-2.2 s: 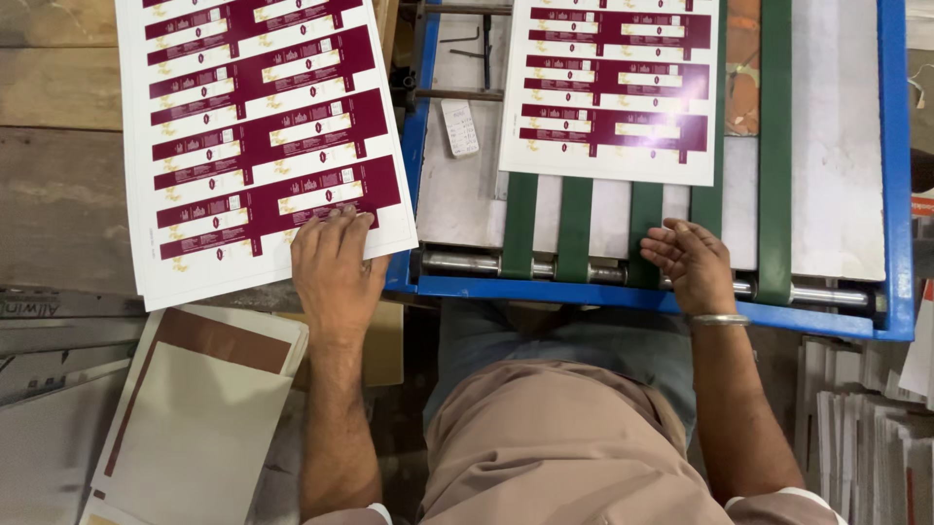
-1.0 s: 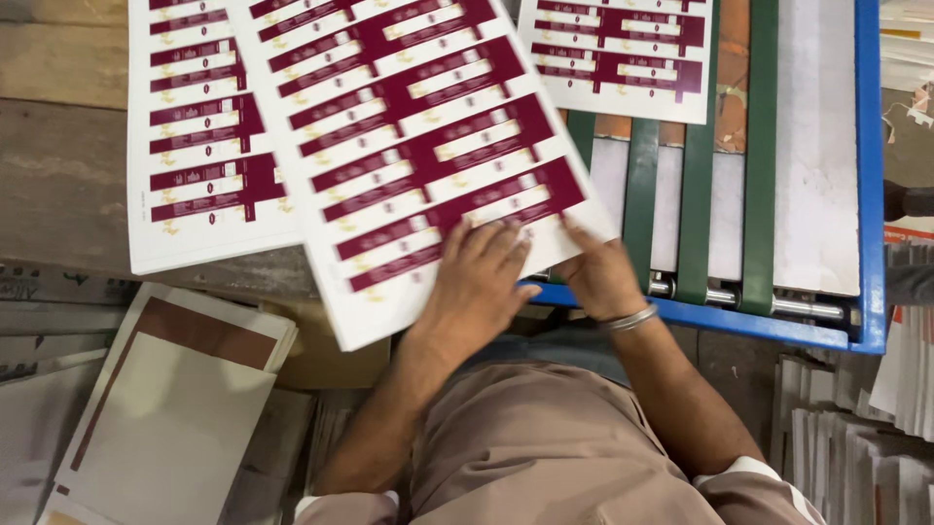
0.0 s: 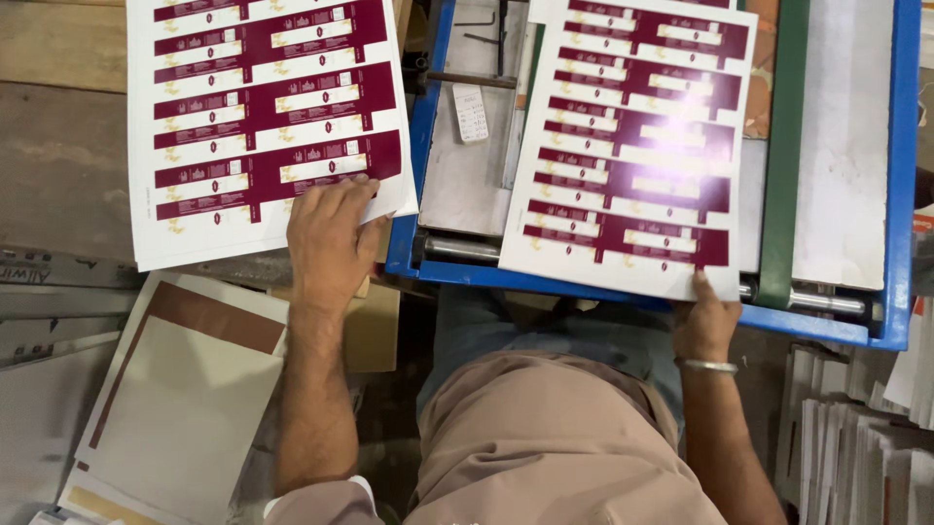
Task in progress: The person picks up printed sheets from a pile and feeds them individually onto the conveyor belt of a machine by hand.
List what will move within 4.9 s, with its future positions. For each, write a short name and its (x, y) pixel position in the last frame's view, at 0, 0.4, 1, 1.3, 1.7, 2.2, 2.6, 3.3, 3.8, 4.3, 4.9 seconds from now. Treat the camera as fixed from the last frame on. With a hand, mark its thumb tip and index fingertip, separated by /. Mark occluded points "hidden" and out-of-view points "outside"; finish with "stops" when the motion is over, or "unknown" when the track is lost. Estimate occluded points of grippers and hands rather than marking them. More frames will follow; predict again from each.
white sheet with maroon print: (635, 146) (626, 160) (632, 111) (632, 93) outside stops
white sheet with maroon print: (266, 85) (266, 85) (266, 85) (266, 85) (266, 85) (266, 85) (266, 85) (266, 85) (400, 84) (646, 105) (647, 135)
left hand: (382, 217)/(373, 184) (380, 220)/(374, 180) (401, 222)/(371, 187) (399, 225)/(371, 186) (398, 226)/(369, 187) (386, 234)/(366, 195) (380, 239)/(364, 197) (339, 228)/(319, 191) (500, 265)/(496, 203) (349, 237)/(327, 190) (364, 207)/(358, 164)
right hand: (698, 273)/(704, 261) (687, 298)/(687, 284) (696, 243)/(688, 235) (695, 246)/(680, 247) (691, 241)/(678, 240) (642, 269)/(630, 260) (618, 275)/(608, 268) (595, 236)/(580, 237) (507, 197)/(492, 182) (688, 205)/(690, 193) (690, 271)/(695, 258)

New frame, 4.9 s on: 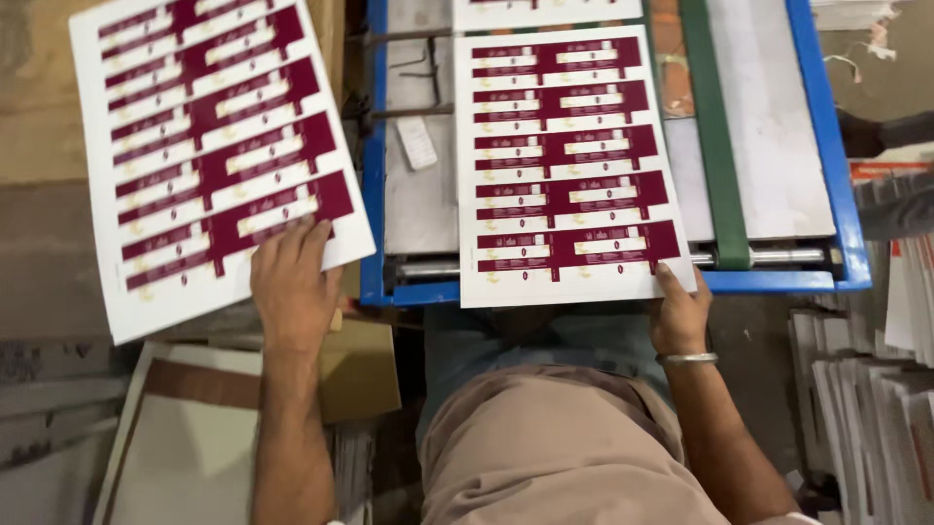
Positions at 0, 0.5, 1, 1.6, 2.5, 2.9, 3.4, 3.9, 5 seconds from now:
white sheet with maroon print: (566, 157) (560, 129) (558, 106) outside stops
white sheet with maroon print: (213, 134) (213, 134) (213, 134) (213, 134) (213, 134) (242, 112) (441, 149) (619, 124) (568, 113)
left hand: (336, 260)/(323, 223) (341, 262)/(328, 228) (329, 287)/(321, 243) (317, 283)/(294, 254) (301, 266)/(280, 240) (364, 263)/(343, 225) (409, 295)/(388, 246) (325, 274)/(313, 252) (344, 257)/(331, 227)
right hand: (660, 266)/(664, 252) (649, 221)/(650, 211) (621, 215)/(625, 198) (623, 237)/(610, 238) (585, 242)/(572, 240) (535, 245)/(516, 237) (563, 219)/(558, 207) (657, 220)/(659, 212) (646, 223)/(649, 217)

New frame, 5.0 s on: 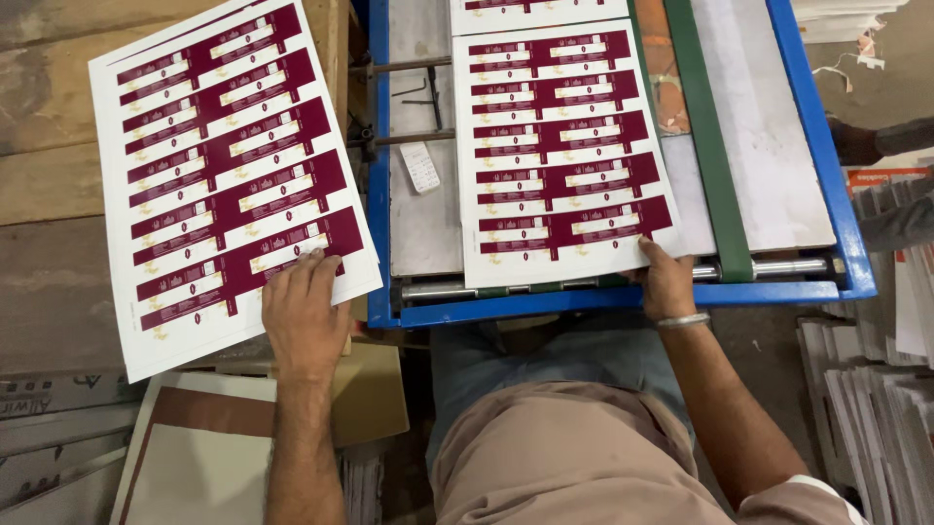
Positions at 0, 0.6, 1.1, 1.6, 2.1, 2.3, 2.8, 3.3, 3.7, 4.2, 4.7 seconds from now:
white sheet with maroon print: (563, 143) (550, 106) (528, 60) (528, 60) (528, 60) (528, 60) (528, 60) (528, 60) (528, 60) (528, 60) hidden
white sheet with maroon print: (228, 172) (228, 172) (228, 172) (219, 166) (383, 112) (469, 100) (592, 118) (578, 154) (562, 184) (556, 155) (553, 126)
left hand: (346, 285)/(333, 257) (345, 283)/(333, 258) (343, 282)/(329, 257) (304, 274)/(297, 238) (504, 303)/(481, 247) (410, 277)/(379, 232) (343, 270)/(336, 243) (358, 267)/(332, 244) (360, 274)/(333, 245) stops
right hand: (643, 238)/(646, 231) (636, 199)/(627, 200) (638, 209)/(627, 213) (613, 221)/(598, 218) (525, 232)/(512, 214) (606, 209)/(605, 186) (672, 213)/(684, 194) (662, 257)/(665, 242) (650, 294)/(649, 283) (639, 252)/(639, 242) (643, 231)/(629, 236)

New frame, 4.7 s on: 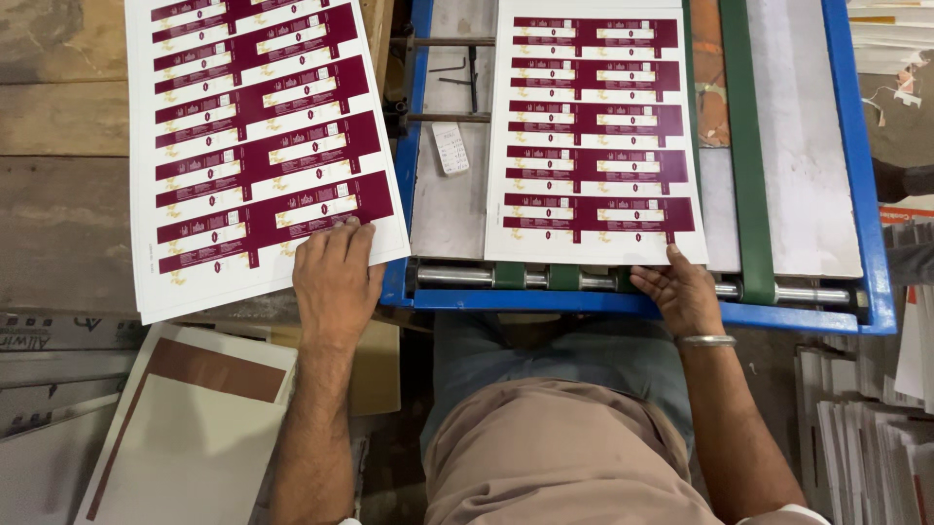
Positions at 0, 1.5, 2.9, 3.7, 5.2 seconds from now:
white sheet with maroon print: (595, 128) (593, 49) (593, 49) (593, 49) hidden
white sheet with maroon print: (260, 128) (262, 150) (618, 116) (592, 164) (590, 71)
left hand: (382, 255)/(370, 225) (358, 271)/(352, 231) (367, 240)/(368, 213) (384, 237)/(366, 214) (384, 242)/(360, 215)
right hand: (673, 246)/(657, 250) (650, 238)/(633, 234) (720, 216)/(730, 200) (679, 286)/(682, 272) (664, 213)/(652, 217)

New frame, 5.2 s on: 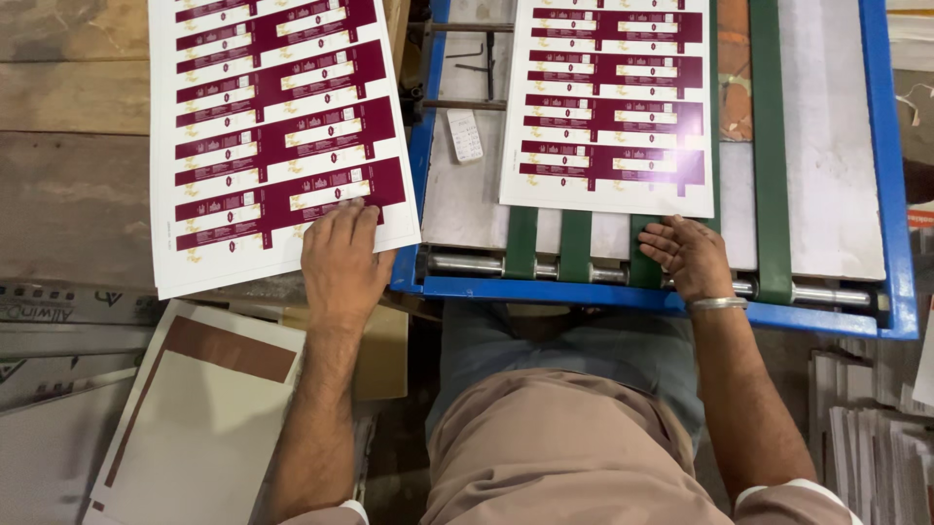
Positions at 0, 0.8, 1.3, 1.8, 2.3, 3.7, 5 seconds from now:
white sheet with maroon print: (280, 109) (337, 122) (516, 120) (647, 135) (629, 169) (610, 123) (611, 46)
left hand: (395, 236)/(372, 208) (443, 248)/(446, 213) outside/(692, 470) outside (466, 259)/(436, 202) (379, 233)/(370, 205) (379, 238)/(366, 209)
right hand: (678, 215)/(666, 219) (586, 251)/(562, 236) (670, 222)/(668, 204) (733, 256)/(738, 247) (705, 294)/(708, 280) (692, 257)/(676, 256) (645, 238)/(630, 235)

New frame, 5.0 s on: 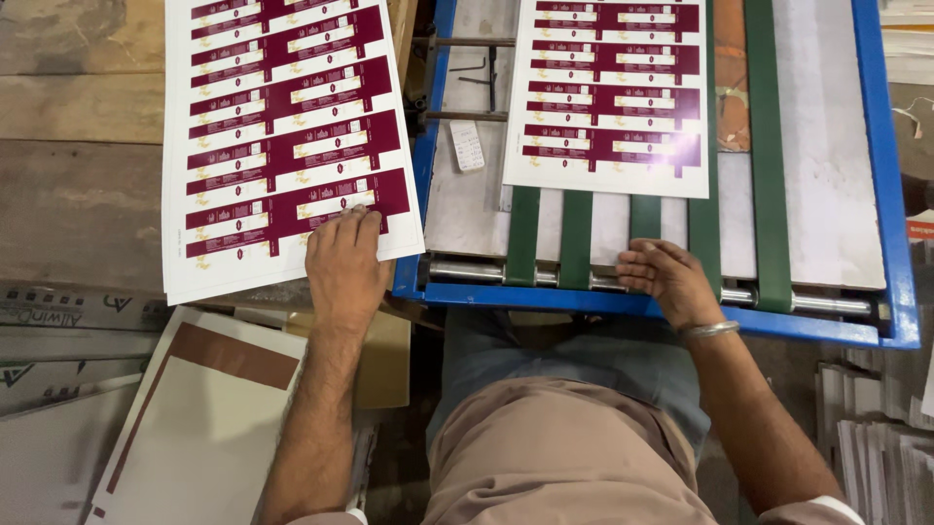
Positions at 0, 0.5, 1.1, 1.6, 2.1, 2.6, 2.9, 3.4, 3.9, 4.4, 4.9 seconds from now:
white sheet with maroon print: (289, 120) (277, 116) (517, 114) (623, 135) (610, 177) (596, 167) (592, 146) (587, 120) (585, 79) stops
left hand: (387, 243)/(375, 214) (336, 209)/(333, 187) (449, 256)/(423, 208) (379, 237)/(377, 211) (395, 237)/(372, 197) (396, 241)/(371, 200) (395, 245)/(371, 202) (395, 244)/(373, 203) (393, 242)/(371, 203) (386, 244)/(371, 209) (354, 232)/(353, 197)
right hand: (648, 247)/(633, 244) (604, 239)/(584, 236) (661, 217)/(663, 196) (715, 247)/(724, 230) (689, 307)/(691, 293) (679, 296)/(677, 284) (683, 267)/(682, 256) (689, 253)/(680, 258) (682, 231)/(669, 235) (681, 246)/(664, 245) (637, 241)/(619, 235)

